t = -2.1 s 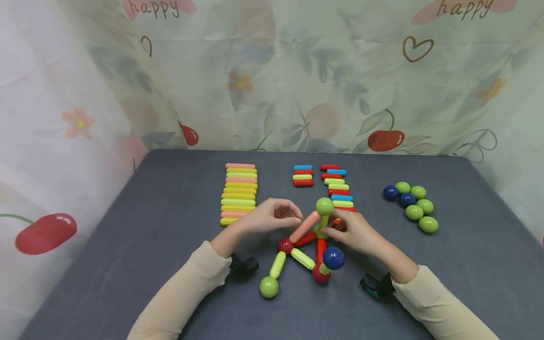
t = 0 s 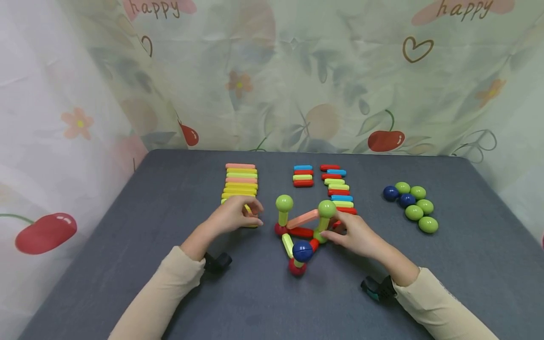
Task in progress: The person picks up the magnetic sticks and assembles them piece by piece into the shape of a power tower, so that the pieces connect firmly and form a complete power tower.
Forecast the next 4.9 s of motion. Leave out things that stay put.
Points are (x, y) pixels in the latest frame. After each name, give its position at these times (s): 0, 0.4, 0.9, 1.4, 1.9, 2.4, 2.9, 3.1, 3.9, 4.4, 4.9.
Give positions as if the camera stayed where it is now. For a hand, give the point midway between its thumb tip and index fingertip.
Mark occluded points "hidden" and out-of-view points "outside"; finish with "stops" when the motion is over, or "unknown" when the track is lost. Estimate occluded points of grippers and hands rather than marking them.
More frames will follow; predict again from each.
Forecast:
long yellow magnetic stick: (247, 224) (246, 225) (271, 229) (285, 239) (288, 236) (289, 235) (290, 235) (289, 236) (283, 220) stops
long pink magnetic stick: (233, 216) (233, 216) (233, 216) (233, 216) (233, 216) (233, 216) (233, 216) (233, 216) (233, 216) (245, 220) (251, 191)
left hand: (264, 218) (254, 224) (271, 221) (280, 224) (286, 223) (285, 220) (285, 211) (284, 217) (276, 206) (253, 220) (249, 186)
right hand: (320, 226) (321, 226) (321, 226) (320, 226) (321, 226) (320, 226) (320, 226) (320, 226) (313, 247) stops

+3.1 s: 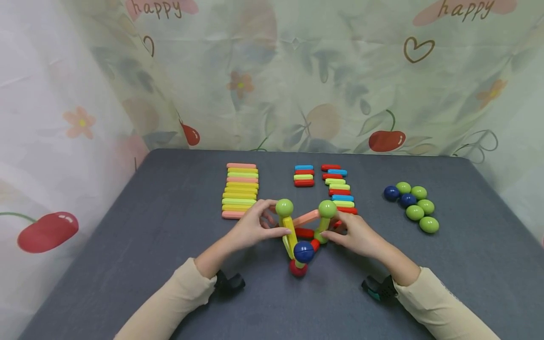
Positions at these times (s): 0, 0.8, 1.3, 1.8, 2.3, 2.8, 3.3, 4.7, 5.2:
long yellow magnetic stick: (291, 234) (284, 218) (284, 217) (284, 218) (288, 212) (288, 212) (288, 212) (287, 213) (293, 215)
long pink magnetic stick: (234, 215) (234, 215) (246, 220) (253, 189) (287, 222) (290, 235) (289, 235) (291, 236) (303, 237)
left hand: (285, 217) (277, 206) (254, 219) (250, 186) (280, 214) (283, 226) (280, 226) (274, 233) (283, 239)
right hand: (320, 226) (314, 246) (312, 247) (312, 247) (312, 247) (311, 247) (308, 246) (330, 227) (341, 222)

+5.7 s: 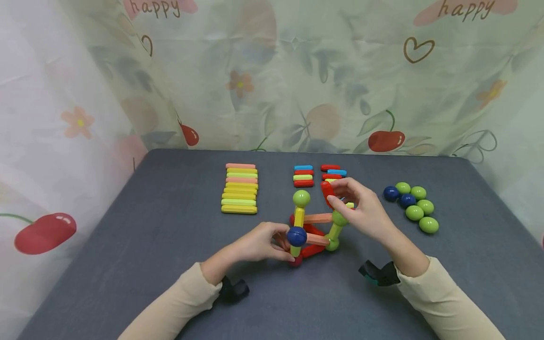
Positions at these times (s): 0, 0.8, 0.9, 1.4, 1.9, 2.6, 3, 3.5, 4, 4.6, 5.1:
magnetic stick-and-ball tower: (311, 233) (312, 236) (311, 235) (292, 239) (283, 237) (283, 238) (293, 238) (303, 242) (305, 243) (305, 242) (295, 238)
long pink magnetic stick: (318, 218) (314, 220) (312, 221) (290, 225) (283, 222) (283, 222) (289, 223) hidden hidden hidden hidden
long yellow magnetic stick: (299, 219) (299, 220) (297, 221) (280, 241) (275, 244) (275, 244) (288, 248) (304, 253) (306, 254) (309, 253) (305, 245)
long pink magnetic stick: (317, 240) (319, 241) (318, 241) (305, 241) (297, 237) (297, 237) (306, 236) (316, 238) (317, 238) (310, 233) (299, 226)
short red magnetic stick: (328, 194) (321, 207) (319, 208) (291, 211) (281, 211) (281, 211) (286, 212) (294, 218) (295, 221) (293, 227) (282, 228)
short red magnetic stick: (303, 183) (303, 183) (303, 183) (303, 183) (303, 183) (310, 185) (324, 206) (316, 217) (317, 219) (313, 223) (298, 215)
left hand: (293, 248) (286, 230) (283, 210) (275, 214) (266, 218) (267, 219) (274, 224) (287, 234) (287, 236) (286, 246) (277, 201)
right hand: (327, 193) (319, 207) (315, 208) (293, 207) (302, 179) (313, 188) (329, 204) (316, 217) (319, 236) (325, 231) (317, 214)

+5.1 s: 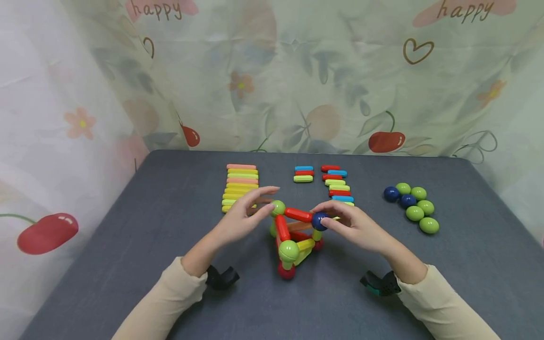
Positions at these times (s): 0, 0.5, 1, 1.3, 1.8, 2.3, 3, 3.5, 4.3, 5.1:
magnetic stick-and-ball tower: (296, 238) (294, 241) (298, 243) (300, 243) (304, 241) (303, 240) (303, 239) (303, 240) (304, 238) (302, 228)
long yellow magnetic stick: (305, 246) (307, 244) (310, 244) (313, 242) (314, 237) (312, 235) (311, 233) (311, 234) (313, 233) hidden
short red magnetic stick: (282, 229) (284, 237) (292, 243) (296, 245) (301, 243) (302, 243) (302, 241) (301, 241) (303, 240) (302, 228)
short lime magnetic stick: hidden (344, 220) (340, 226) (333, 226) (322, 228) (319, 229) (318, 226) (317, 225) (320, 226) (314, 212)
short red magnetic stick: (341, 211) (341, 211) (341, 211) (341, 211) (341, 211) (341, 211) (342, 212) (342, 205) (318, 194) (308, 183)
left hand: (277, 202) (276, 218) (279, 225) (281, 228) (285, 229) (285, 230) (284, 236) (283, 232) (284, 231) (282, 225)
right hand: (317, 215) (344, 218) (343, 227) (335, 227) (316, 234) (313, 243) (339, 207) (336, 205) (333, 196) (334, 210)

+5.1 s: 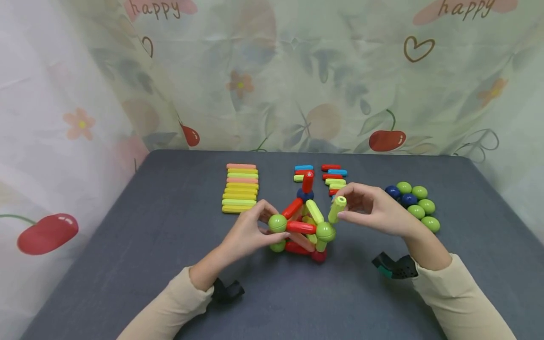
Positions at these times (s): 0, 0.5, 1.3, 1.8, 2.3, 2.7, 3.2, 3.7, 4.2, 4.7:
short red magnetic stick: (302, 228) (313, 233) (317, 236) (321, 217) stops
short red magnetic stick: (292, 209) (290, 225) (292, 233) (303, 228) (309, 231) stops
short lime magnetic stick: (314, 212) (308, 212) (306, 216) (300, 208) stops
short red magnetic stick: (308, 182) (288, 192) (285, 201) (283, 202) (288, 210) (286, 210) (283, 210) (283, 211) (286, 210) (287, 209)
short lime magnetic stick: (337, 210) (331, 207) (332, 205) (321, 183) (316, 183) (314, 183) (313, 185) (314, 185) (317, 184) (318, 187)
short blue magnetic stick: hidden hidden (346, 200) (346, 183) (339, 222) stops
dark blue magnetic ball: (409, 200) (409, 200) (409, 200) (409, 200) (409, 200) (409, 200) (409, 200) (405, 199) (367, 172) (322, 170)
left hand: (282, 225) (292, 248) (283, 211) (283, 216) (288, 225) stops
right hand: (334, 209) (330, 209) (341, 199) (340, 189) (335, 225) (350, 209) (399, 193) (400, 197) (366, 173) (324, 170)

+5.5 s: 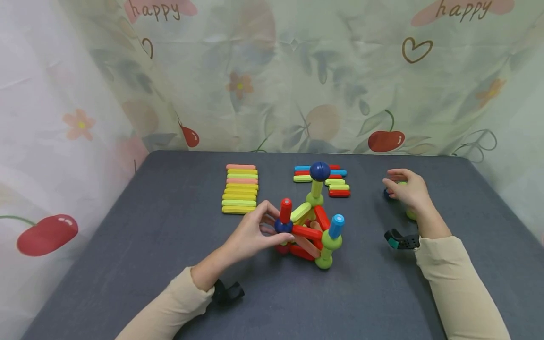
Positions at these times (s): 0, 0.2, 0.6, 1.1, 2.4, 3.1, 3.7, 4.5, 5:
magnetic stick-and-ball tower: (309, 230) (309, 230) (309, 229) (310, 230) (311, 229) (323, 230) (329, 229) stops
short red magnetic stick: (322, 218) (322, 218) (322, 217) (322, 217) (323, 218) (332, 216) (331, 210) (335, 211) (339, 214)
short red magnetic stick: (308, 232) (307, 233) (307, 232) (308, 232) (309, 233) (328, 235) (336, 232) (332, 233) (337, 232)
short lime magnetic stick: (301, 212) (301, 212) (300, 212) (301, 212) (302, 212) (311, 215) (312, 215) hidden hidden
short red magnetic stick: (286, 210) (286, 209) (286, 210) (287, 210) (286, 210) (306, 225) (317, 225) stops
short blue magnetic stick: (337, 226) (336, 226) (337, 226) (337, 230) (337, 230) (356, 221) hidden hidden (361, 211)
dark blue magnetic ball: (388, 193) (391, 192) (369, 185) (340, 214) (343, 213) (366, 204) (366, 188) (368, 191) (367, 193)
green magnetic ball: (411, 214) (411, 214) (411, 214) (411, 214) (412, 211) (400, 184) (352, 211) (321, 210) (321, 211)
left hand: (285, 225) (285, 225) (285, 225) (285, 225) (284, 226) (300, 239) (307, 237) stops
right hand: (380, 175) (379, 185) (362, 181) (340, 205) (402, 204) (398, 183) (356, 207) (329, 209) (361, 199)

